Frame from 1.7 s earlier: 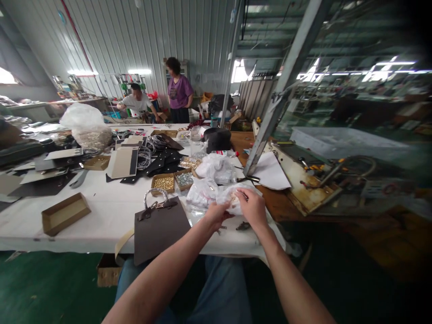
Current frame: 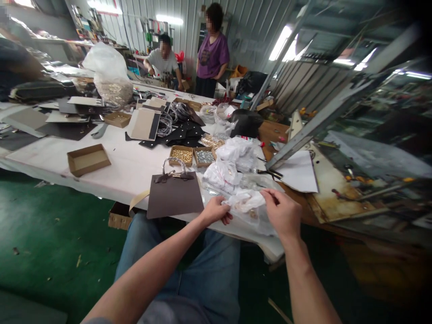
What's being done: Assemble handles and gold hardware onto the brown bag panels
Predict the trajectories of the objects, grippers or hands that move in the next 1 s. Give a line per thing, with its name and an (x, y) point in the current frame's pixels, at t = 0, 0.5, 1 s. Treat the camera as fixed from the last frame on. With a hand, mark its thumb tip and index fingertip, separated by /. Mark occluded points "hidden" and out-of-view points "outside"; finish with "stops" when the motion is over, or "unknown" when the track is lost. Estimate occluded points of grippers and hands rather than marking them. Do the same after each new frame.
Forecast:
white tissue wrapping paper: (246, 206) (254, 214) (261, 218)
bunch of gold hardware pieces: (248, 208) (240, 213) (241, 210)
right hand: (264, 192)/(263, 190) (281, 189)/(281, 188) (305, 214)/(306, 211)

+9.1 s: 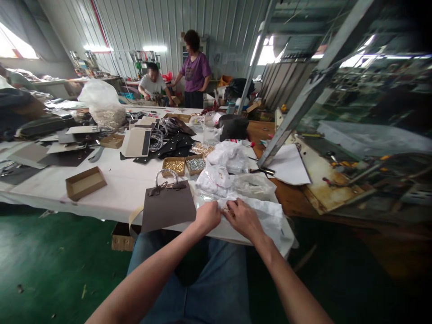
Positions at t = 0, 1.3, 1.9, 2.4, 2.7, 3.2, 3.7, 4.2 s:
white tissue wrapping paper: (247, 216) (238, 217) (227, 218) (227, 210) (227, 204) (222, 206) (196, 208) (172, 209)
bunch of gold hardware pieces: (228, 209) (231, 206) hidden hidden hidden (258, 194) (246, 194) hidden
left hand: (221, 210)/(218, 212) (218, 199)/(213, 206) (211, 204)/(204, 211) (223, 201)/(216, 208) (221, 184)/(213, 191) (193, 192)/(187, 201) unknown
right hand: (225, 210)/(228, 207) (229, 208)/(228, 200) (229, 209)/(228, 209) (227, 212)/(227, 213) (232, 196)/(233, 200) (258, 183)/(256, 185) (244, 182)/(243, 188) (234, 192)/(232, 193)

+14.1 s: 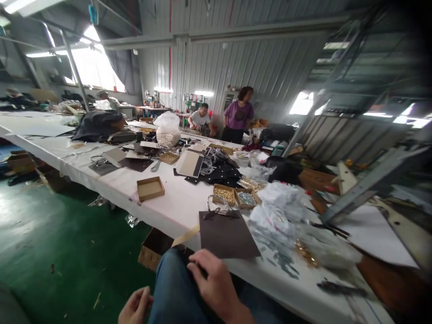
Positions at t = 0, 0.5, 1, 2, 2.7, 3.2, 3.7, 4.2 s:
brown bag panel with handle: (226, 234) (230, 237) (232, 235) (240, 233) stops
small gold clasp: hidden hidden hidden hidden hidden hidden (319, 238) (277, 258)
right hand: (193, 265)/(189, 263) (232, 218)/(233, 210) (275, 244)/(270, 237) (303, 245)/(296, 241) (304, 242)/(298, 241) unknown

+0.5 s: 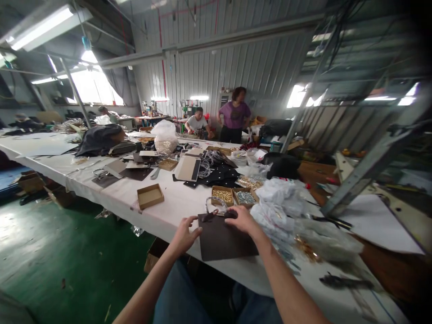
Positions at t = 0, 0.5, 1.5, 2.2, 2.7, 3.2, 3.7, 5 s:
brown bag panel with handle: (225, 236) (229, 234) (234, 231) stops
small gold clasp: hidden hidden hidden hidden hidden (308, 229) (267, 252) (261, 272)
left hand: (200, 227)/(197, 218) (211, 220)/(203, 213) (204, 240)/(198, 238) (204, 248)/(199, 247) unknown
right hand: (228, 218)/(229, 209) (270, 240)/(266, 233) (300, 238)/(294, 235) (301, 236)/(295, 235) unknown

